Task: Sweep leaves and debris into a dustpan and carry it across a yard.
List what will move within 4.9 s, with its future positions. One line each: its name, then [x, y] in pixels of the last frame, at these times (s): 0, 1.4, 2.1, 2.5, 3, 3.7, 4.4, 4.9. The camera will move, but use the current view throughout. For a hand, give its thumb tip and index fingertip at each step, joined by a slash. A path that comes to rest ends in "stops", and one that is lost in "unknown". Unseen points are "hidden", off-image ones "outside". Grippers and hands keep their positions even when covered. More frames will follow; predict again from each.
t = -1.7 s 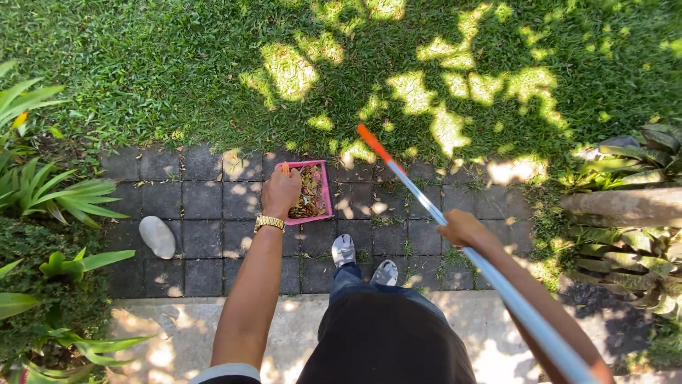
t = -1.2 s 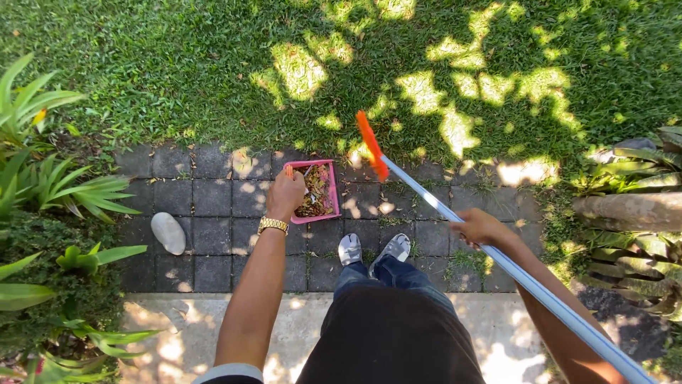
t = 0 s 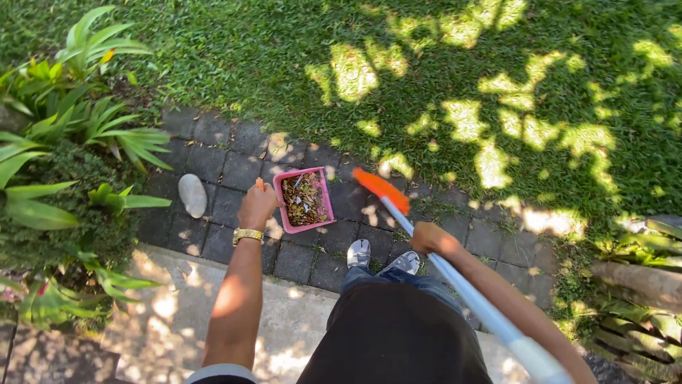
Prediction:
pink dustpan with orange handle: [304, 199] [314, 191] [320, 192] [319, 197] [311, 205] [302, 209] [278, 180] [251, 156]
orange broom with long gray handle: [424, 243] [417, 166] [423, 158] [407, 156] [409, 163] [411, 166] [364, 120] [329, 104]
left hand: [266, 185]/[269, 195] [277, 202]/[283, 208] [289, 211]/[289, 219] [286, 219]/[290, 227] [280, 213]/[282, 219] [274, 202]/[279, 202] [234, 203]/[250, 204] [215, 204]/[232, 203]
right hand: [422, 250]/[422, 247] [411, 169]/[417, 163] [427, 165]/[432, 165] [413, 164]/[417, 167] [420, 163]/[418, 169] [414, 164]/[416, 170] [360, 123]/[364, 127] [314, 106]/[315, 103]

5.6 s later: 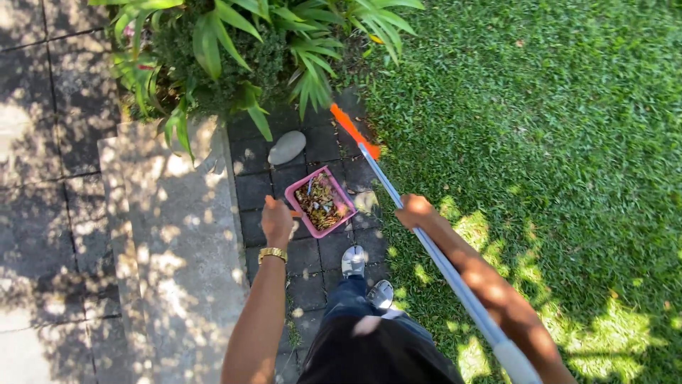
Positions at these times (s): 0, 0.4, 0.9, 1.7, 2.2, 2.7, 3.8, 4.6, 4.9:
pink dustpan with orange handle: [320, 202] [315, 196] [339, 193] outside outside outside outside outside outside
orange broom with long gray handle: [413, 224] [411, 207] [439, 199] [650, 16] outside outside outside outside outside
left hand: [280, 202]/[282, 206] [272, 194]/[277, 200] [296, 169]/[304, 181] [426, 59]/[433, 52] outside outside outside outside outside
right hand: [396, 213]/[400, 206] [406, 216]/[406, 211] [450, 191]/[439, 195] [664, 8]/[645, 11] outside outside outside outside outside

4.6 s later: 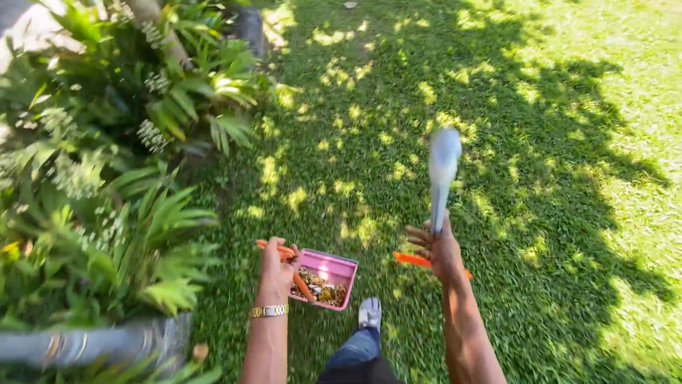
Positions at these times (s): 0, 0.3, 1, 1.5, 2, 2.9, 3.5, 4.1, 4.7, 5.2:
pink dustpan with orange handle: [323, 281] [349, 202] [375, 80] [368, 35] outside outside outside outside outside outside
orange broom with long gray handle: [437, 219] [462, 126] outside outside outside outside outside outside outside outside
left hand: [280, 240]/[280, 243] [327, 156]/[322, 162] [353, 39]/[350, 47] outside/[348, 1] outside outside outside outside outside outside
right hand: [446, 214]/[425, 223] [443, 135]/[445, 152] [427, 3]/outside outside outside outside outside outside outside outside

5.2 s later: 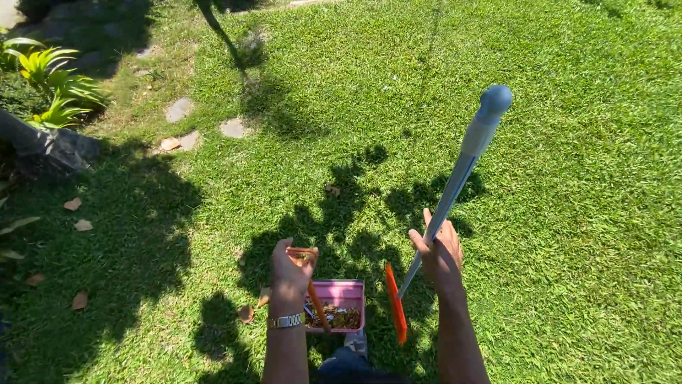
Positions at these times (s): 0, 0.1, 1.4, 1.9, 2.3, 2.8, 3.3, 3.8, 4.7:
pink dustpan with orange handle: [334, 305] [333, 283] [293, 29] outside outside outside outside outside outside
orange broom with long gray handle: [442, 210] [440, 187] outside outside outside outside outside outside outside
left hand: [290, 240]/[298, 245] [292, 217]/[297, 223] [266, 6]/[271, 9] outside outside outside outside outside outside
right hand: [410, 233]/[428, 211] [407, 208]/[423, 188] outside outside outside outside outside outside outside

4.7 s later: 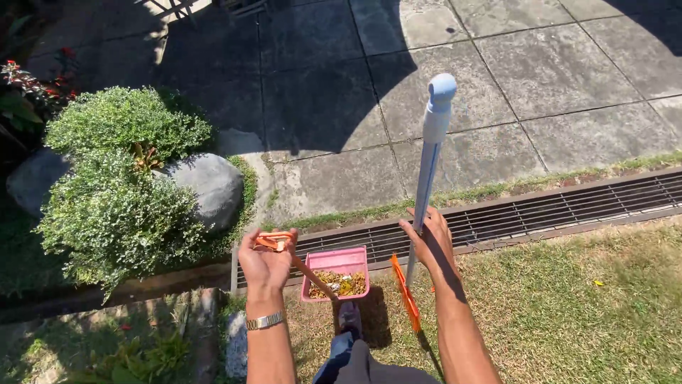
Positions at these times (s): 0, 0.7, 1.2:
pink dustpan with orange handle: [335, 274] [277, 104] [240, 37]
orange broom with long gray handle: [423, 198] [333, 49] [290, 13]
left hand: [256, 229]/[272, 231] [238, 75]/[243, 79] [209, 22]/[214, 27]
right hand: [400, 224]/[409, 208] [322, 63]/[328, 68] [283, 12]/[280, 16]

